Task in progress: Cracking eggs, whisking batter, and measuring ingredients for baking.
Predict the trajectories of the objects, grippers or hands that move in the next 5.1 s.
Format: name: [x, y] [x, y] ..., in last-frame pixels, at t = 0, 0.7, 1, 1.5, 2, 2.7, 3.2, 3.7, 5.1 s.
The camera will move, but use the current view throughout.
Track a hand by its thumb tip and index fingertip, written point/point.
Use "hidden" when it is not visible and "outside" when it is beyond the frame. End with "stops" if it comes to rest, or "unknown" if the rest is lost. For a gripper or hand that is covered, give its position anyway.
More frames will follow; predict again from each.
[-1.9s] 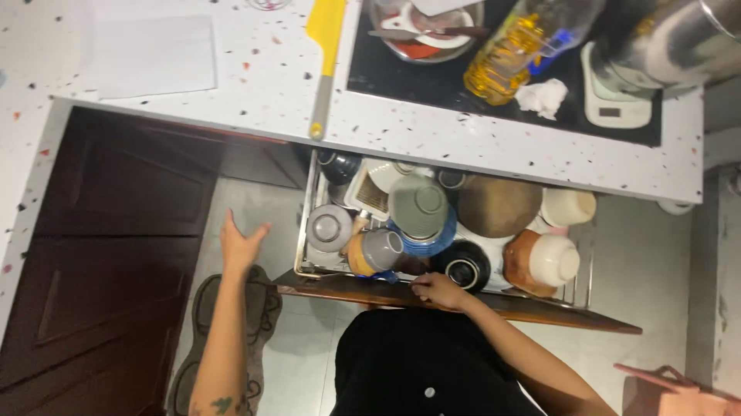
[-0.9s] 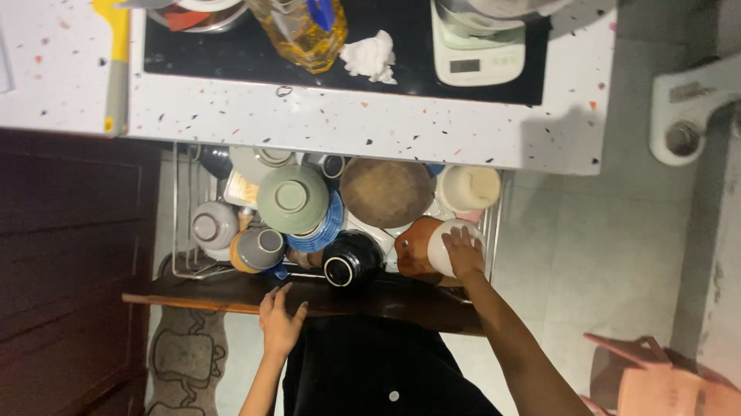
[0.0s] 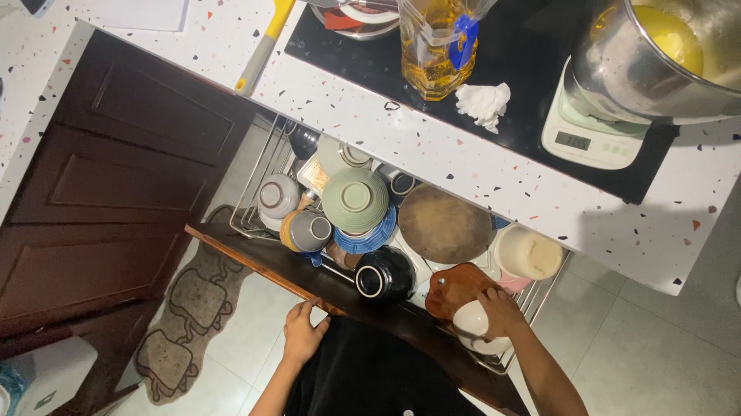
pull-out dish rack drawer with wooden front: [376, 252] [369, 248] [364, 246] [352, 213] [352, 213] [352, 213] hidden hidden hidden
small white ceramic bowl: [477, 325] [458, 314] [434, 284] [438, 217] [477, 200] [500, 188] [490, 202] stops
large steel mixing bowl: [660, 55] [660, 55] [660, 55] [660, 55] [660, 55] [660, 55] [677, 37] [679, 7] [599, 73]
left hand: [328, 321]/[317, 299] [330, 299]/[318, 278] [379, 252]/[394, 267] [399, 217]/[416, 212] [428, 214]/[438, 199] [459, 173]/[446, 172] outside/[578, 30] outside/[567, 18] [447, 71]/[482, 65]
right hand: [491, 343]/[479, 296] [472, 343]/[487, 302] [444, 325]/[469, 299] [457, 275]/[500, 244] [587, 220]/[609, 195] outside/[728, 121] outside outside [732, 115]/outside

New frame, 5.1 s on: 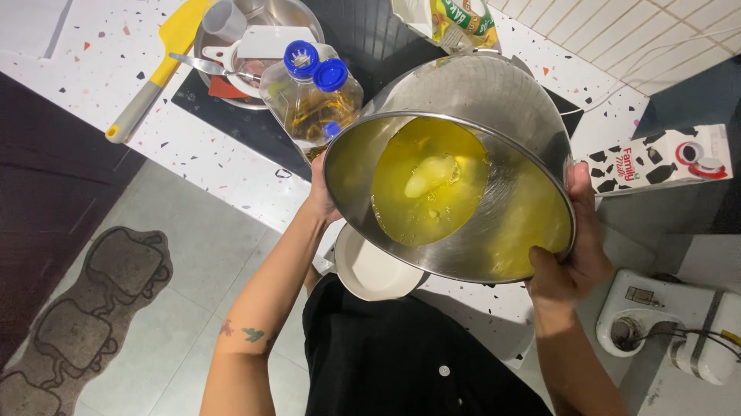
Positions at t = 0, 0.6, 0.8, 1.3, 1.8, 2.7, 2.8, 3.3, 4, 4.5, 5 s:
large steel mixing bowl: [454, 173] [449, 175] [448, 177] [448, 178] [451, 176] [450, 173] [450, 174] [450, 172] [448, 173] [472, 165] [533, 143]
left hand: [328, 144]/[369, 136] [322, 152]/[367, 144] [319, 154]/[368, 146] [318, 154]/[362, 124] [324, 148]/[368, 135] [320, 151]/[367, 140] [321, 150]/[368, 140] [320, 149]/[367, 139] [326, 143]/[370, 137] [340, 124]/[383, 128] [390, 73]/[436, 113]
right hand: [536, 242]/[574, 200] [543, 254]/[570, 209] [534, 255]/[557, 212] [536, 258]/[566, 223] [537, 241]/[578, 199] [538, 248]/[565, 220] [536, 245]/[564, 217] [537, 247]/[562, 207] [530, 242]/[566, 203] [552, 222]/[593, 162] [638, 189]/[659, 98]

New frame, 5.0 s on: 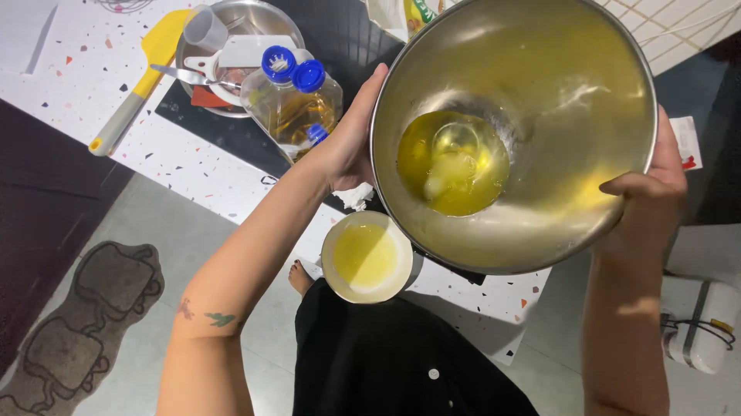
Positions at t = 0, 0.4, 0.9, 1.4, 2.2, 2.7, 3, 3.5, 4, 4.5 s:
large steel mixing bowl: [512, 134] [525, 141] [511, 155] [508, 155] [510, 154] [508, 158] [508, 158] [493, 162] [482, 171] [458, 173]
left hand: [373, 68]/[421, 110] [410, 67]/[444, 120] [418, 81]/[442, 127] [409, 86]/[433, 131] [354, 113]/[372, 135] [355, 117]/[372, 138] [368, 109]/[379, 131] [397, 108]/[431, 146] [386, 121]/[403, 136] [368, 120]/[402, 99]
right hand: [612, 174]/[626, 87] [618, 177]/[633, 97] [602, 187]/[609, 128] [600, 184]/[608, 126] [615, 183]/[630, 143] [620, 182]/[638, 144] [641, 166]/[611, 160] [567, 205]/[584, 153] [557, 243]/[588, 171] [529, 259]/[583, 202]

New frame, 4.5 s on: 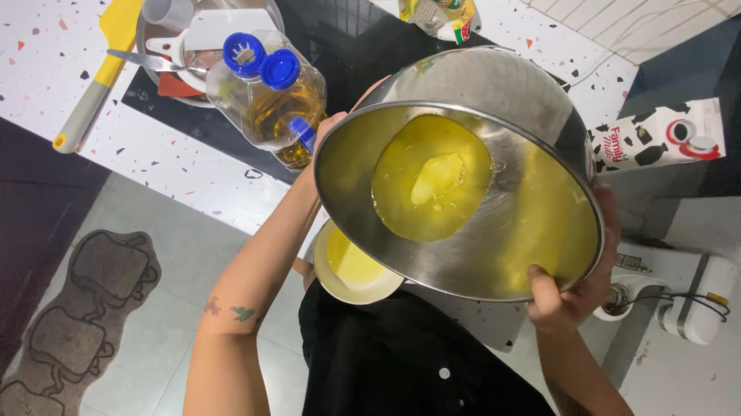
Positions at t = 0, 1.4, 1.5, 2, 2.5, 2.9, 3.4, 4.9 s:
large steel mixing bowl: [461, 179] [445, 187] [445, 187] [444, 187] [441, 191] [475, 178] [518, 156] [547, 146]
left hand: [354, 115]/[394, 83] [326, 131]/[385, 86] [326, 132]/[385, 86] [324, 131]/[385, 86] [339, 116]/[393, 82] [382, 92]/[403, 94] [399, 60]/[440, 86] [382, 86]/[395, 93]
right hand: [542, 276]/[609, 219] [504, 296]/[565, 295] [507, 298]/[570, 296] [503, 297]/[560, 294] [509, 293]/[551, 246] [545, 285]/[540, 260] [605, 234]/[654, 155] [631, 216]/[682, 156]

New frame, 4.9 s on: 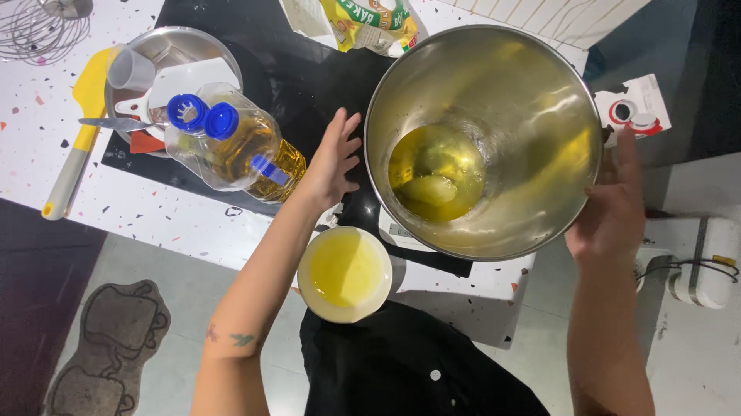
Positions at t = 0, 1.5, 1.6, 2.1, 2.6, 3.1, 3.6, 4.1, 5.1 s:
small white ceramic bowl: [344, 274] [350, 284] [350, 283] [347, 285] [321, 315] [452, 176] [505, 90] [505, 90] [551, 65]
left hand: [339, 112]/[356, 116] [306, 272]/[303, 255] [306, 272]/[303, 255] [305, 291]/[312, 261] [269, 330]/[263, 286] [295, 283]/[311, 260] [314, 263]/[326, 253] [317, 264]/[328, 256] [319, 268]/[330, 258]
right hand: [584, 192]/[617, 131] [466, 288]/[482, 257] [470, 286]/[486, 254] [398, 291]/[399, 269] [384, 314]/[385, 240] [534, 213]/[546, 120] [555, 141]/[583, 38] [557, 135]/[582, 47] [604, 121]/[621, 49]

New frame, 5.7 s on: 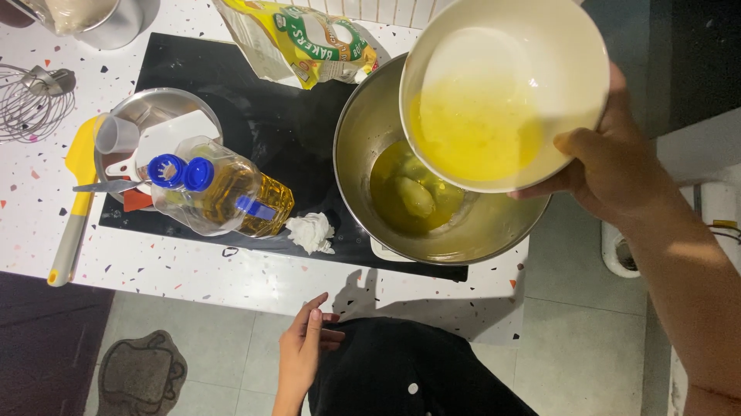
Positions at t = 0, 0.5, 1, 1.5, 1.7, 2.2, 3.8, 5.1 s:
small white ceramic bowl: [504, 92] [482, 106] [483, 104] [484, 102] [486, 100] [504, 86] hidden [428, 328]
left hand: [314, 308]/[325, 295] [313, 309]/[325, 296] [313, 309]/[325, 295] [313, 310]/[324, 296] [313, 310]/[324, 296] [314, 308]/[324, 294] [321, 295]/[328, 283] [365, 231]/[358, 189]
right hand: [555, 138]/[576, 48] [534, 158]/[561, 67] [537, 159]/[563, 57] [536, 155]/[566, 54] [533, 148]/[565, 65] [550, 140]/[556, 70] unknown

